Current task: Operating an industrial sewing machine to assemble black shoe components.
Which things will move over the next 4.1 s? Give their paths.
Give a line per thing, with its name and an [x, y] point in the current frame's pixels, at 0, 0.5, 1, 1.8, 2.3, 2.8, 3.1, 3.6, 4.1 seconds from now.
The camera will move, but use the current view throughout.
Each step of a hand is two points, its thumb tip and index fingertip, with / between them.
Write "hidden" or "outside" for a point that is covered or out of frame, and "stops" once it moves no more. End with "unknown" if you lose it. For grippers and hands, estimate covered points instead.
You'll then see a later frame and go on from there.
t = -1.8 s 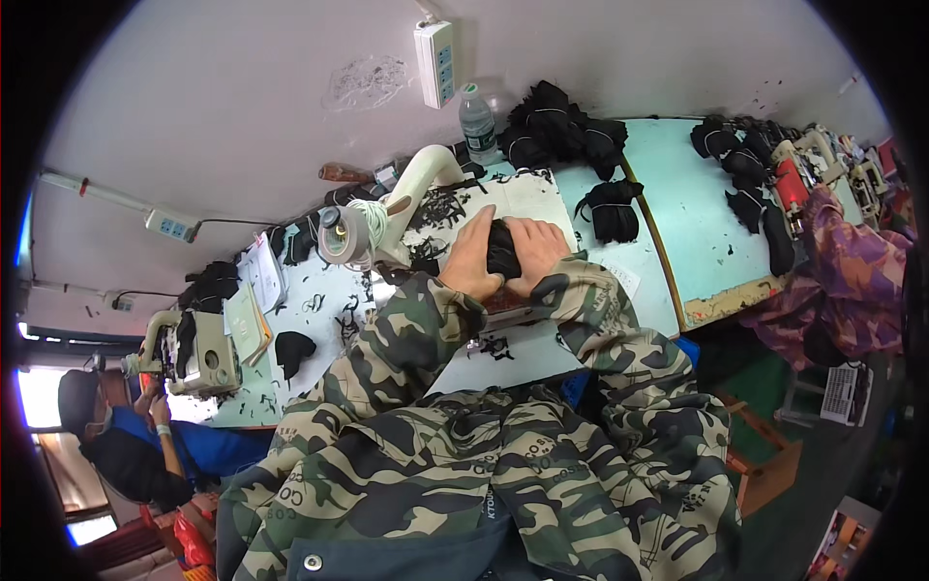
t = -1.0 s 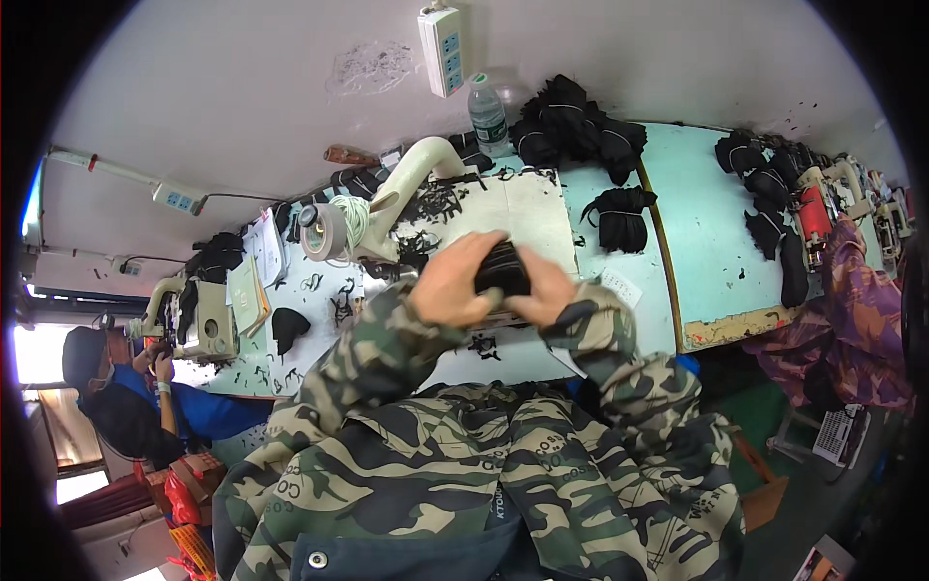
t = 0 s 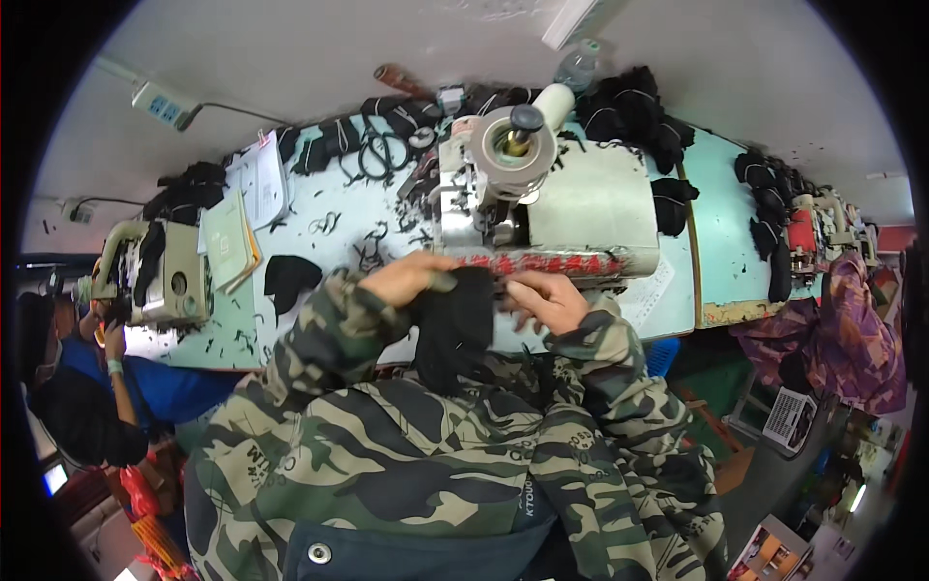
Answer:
stack of black fabric shoe pieces: [454, 322] [444, 299] [434, 298] [437, 296] [461, 347] [432, 302] [448, 293] [435, 297] [437, 306]
left hand: [447, 288]/[463, 281] [437, 258]/[433, 264] [442, 250]/[439, 252] [443, 249]/[442, 246] [471, 309]/[479, 310] [440, 261]/[437, 256] [460, 251]/[459, 250] [439, 252]/[435, 253] [440, 267]/[444, 268]
right hand: [508, 295]/[503, 299] [483, 265]/[493, 262] [512, 255]/[516, 245] [528, 253]/[530, 232] [569, 231]/[567, 216] [501, 268]/[507, 258] [509, 266]/[510, 243] [519, 262]/[522, 246] [575, 227]/[573, 213]

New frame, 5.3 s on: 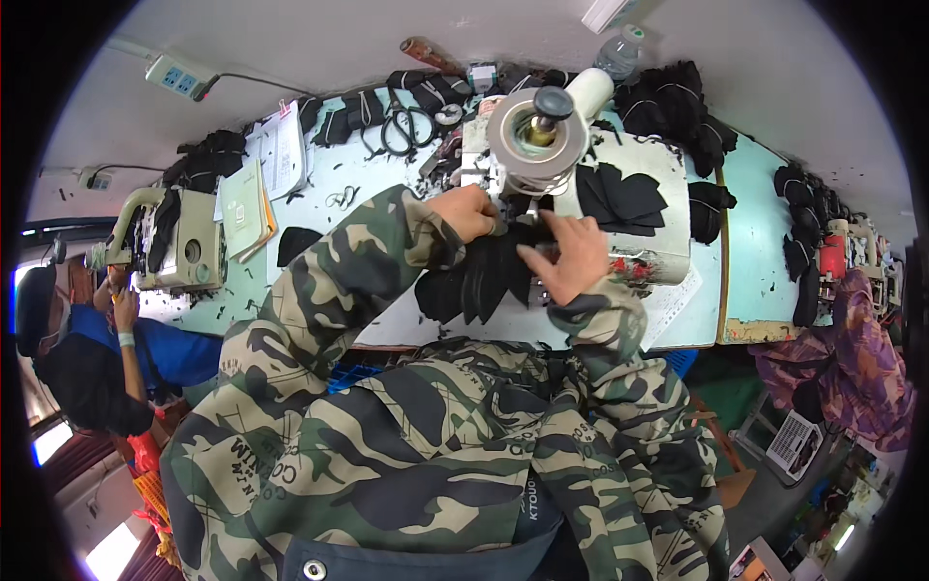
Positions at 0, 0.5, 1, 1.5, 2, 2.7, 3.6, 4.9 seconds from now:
stack of black fabric shoe pieces: [476, 275] [458, 276] [463, 272] [463, 270] [475, 330] [467, 295] [460, 270] [454, 278]
left hand: [493, 228]/[488, 226] [470, 231]/[466, 231] [482, 223]/[480, 225] [470, 222]/[471, 222] [502, 290]/[511, 289] [476, 244]/[469, 250] [479, 225]/[476, 223] [477, 234]/[470, 237]
right hand: [532, 248]/[543, 219] [570, 236]/[573, 223] [540, 244]/[546, 225] [613, 208]/[614, 192] [621, 211]/[619, 195] [516, 247]/[520, 237] [577, 224]/[581, 205] [603, 220]/[603, 208]

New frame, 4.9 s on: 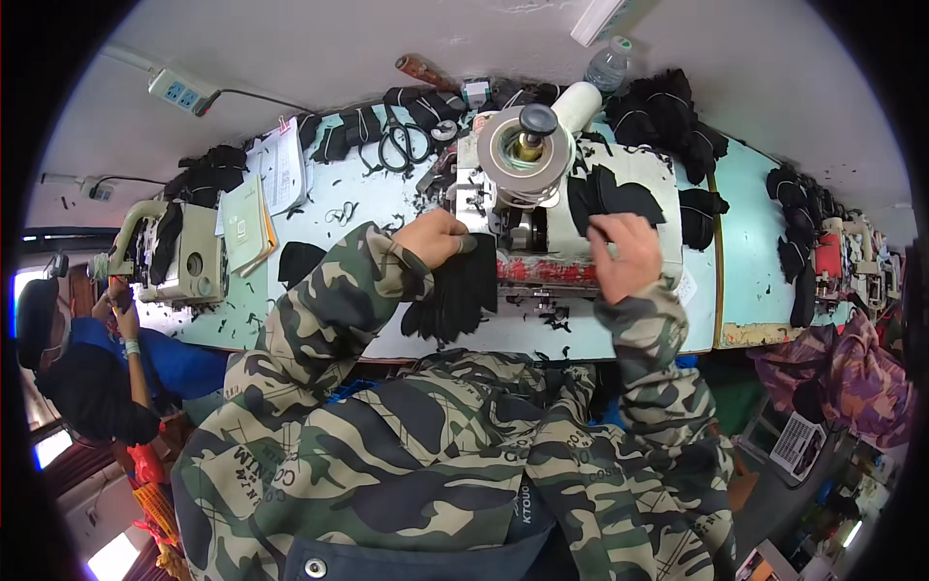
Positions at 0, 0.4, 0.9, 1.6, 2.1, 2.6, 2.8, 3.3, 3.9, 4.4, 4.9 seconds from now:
stack of black fabric shoe pieces: [453, 289] [468, 281] [475, 275] [475, 276] [465, 292] [479, 292] [478, 289] [482, 276] [492, 273] [481, 270] [491, 269]
left hand: [475, 246]/[467, 249] [484, 242]/[487, 244] [490, 237]/[487, 236] [488, 238]/[487, 237] [486, 257]/[490, 262] [476, 252]/[476, 248] [476, 242]/[468, 247] [490, 236]/[488, 235] [489, 236]/[488, 231] [473, 233]/[473, 232] [484, 233]/[481, 231]
right hand: [597, 229]/[597, 216] [535, 260]/[540, 233] [532, 262]/[543, 232] [531, 260]/[535, 236] [528, 275]/[527, 255] [497, 276]/[500, 266] [499, 272]/[502, 278] [525, 259]/[536, 233] [532, 260]/[543, 230] [581, 237]/[583, 223] [524, 263]/[532, 237]

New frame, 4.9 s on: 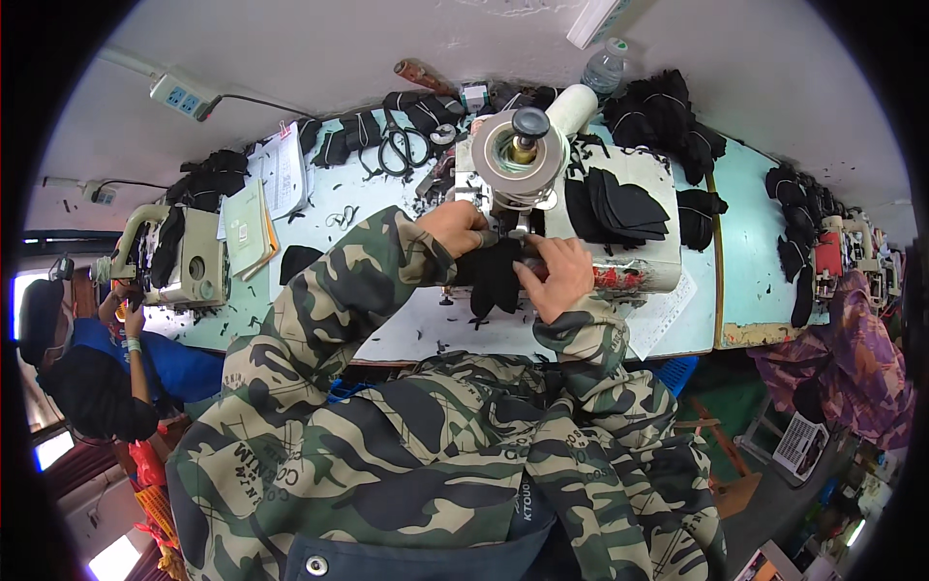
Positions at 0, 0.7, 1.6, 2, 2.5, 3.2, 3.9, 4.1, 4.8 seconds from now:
stack of black fabric shoe pieces: [491, 273] [495, 268] [485, 294] [472, 280] [493, 272] [486, 290] [602, 205] [602, 205] [594, 194]
left hand: [484, 238]/[481, 236] [486, 239]/[485, 235] [497, 260]/[500, 266] [475, 243]/[472, 250] [492, 241]/[488, 240] [483, 258]/[485, 266] [483, 231]/[488, 232] [468, 251]/[465, 263] [546, 312]/[539, 316]
right hand: [523, 267]/[530, 241] [531, 258]/[542, 234] [504, 286]/[505, 292] [499, 282]/[506, 287] [524, 265]/[534, 238] [498, 287]/[496, 265] [529, 285]/[532, 264] [655, 224]/[672, 195] [572, 222]/[602, 214]

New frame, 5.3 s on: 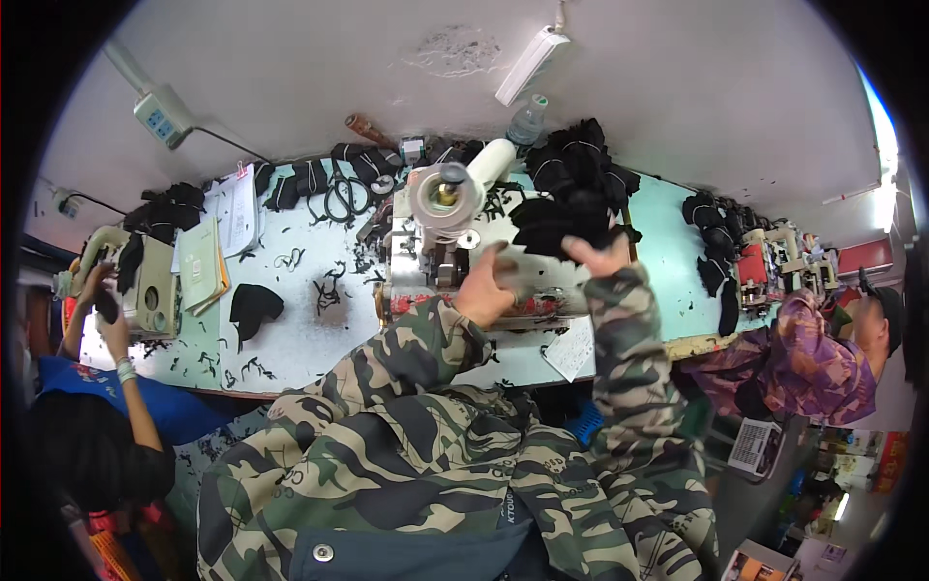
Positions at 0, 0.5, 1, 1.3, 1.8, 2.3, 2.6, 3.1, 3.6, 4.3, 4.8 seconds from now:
stack of black fabric shoe pieces: [560, 227] [537, 246] [549, 246] [554, 242] [550, 242] [545, 227] [548, 237] [522, 267] [387, 300] [402, 275] [402, 275]
left hand: [533, 293]/[517, 253] [496, 270]/[501, 205] [497, 273]/[519, 218] [500, 268]/[515, 219] [506, 259]/[514, 230] [482, 248]/[501, 197] [484, 248]/[511, 195] [478, 295]/[477, 255] [375, 320]/[376, 302] [387, 299]/[395, 292] [442, 252]/[444, 259]
right hand: [565, 241]/[573, 213] [519, 271]/[537, 224] [515, 277]/[542, 211] [546, 262]/[559, 236] [599, 190]/[597, 186] [514, 257]/[539, 201] [510, 260]/[550, 196] [489, 281]/[511, 230] [399, 359]/[405, 325] [474, 346]/[467, 330] [454, 280]/[452, 262]

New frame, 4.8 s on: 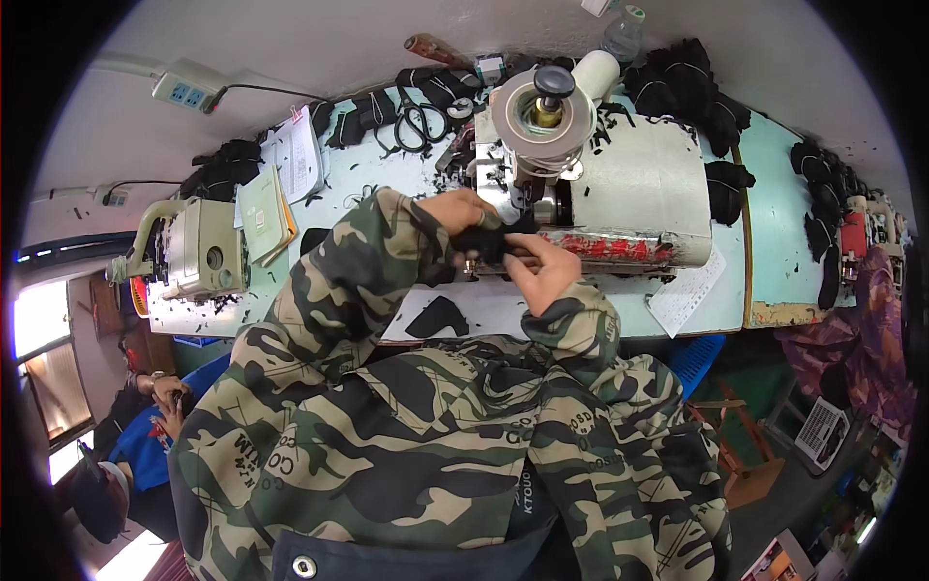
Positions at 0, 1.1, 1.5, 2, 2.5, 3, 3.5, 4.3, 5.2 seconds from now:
curved black fabric shoe piece: [485, 240] [637, 207] stops
curved black fabric shoe piece: [438, 317] [453, 309] [551, 287] [497, 265] [516, 230] [517, 229] [712, 177] [634, 187] [634, 187]
left hand: [495, 225]/[501, 233] [447, 322]/[447, 312] [519, 289]/[532, 258] [501, 246]/[515, 254] [505, 222]/[509, 228] [497, 221]/[495, 219] [416, 263]/[418, 248] [427, 276]/[433, 263] [494, 248]/[498, 262]
right hand: [511, 258]/[509, 236] [532, 299]/[534, 301] [551, 267]/[543, 254] [533, 261]/[534, 247] [546, 233]/[559, 207] [532, 231]/[548, 195] [666, 208]/[672, 195] [534, 309]/[530, 293] [521, 272]/[519, 250]

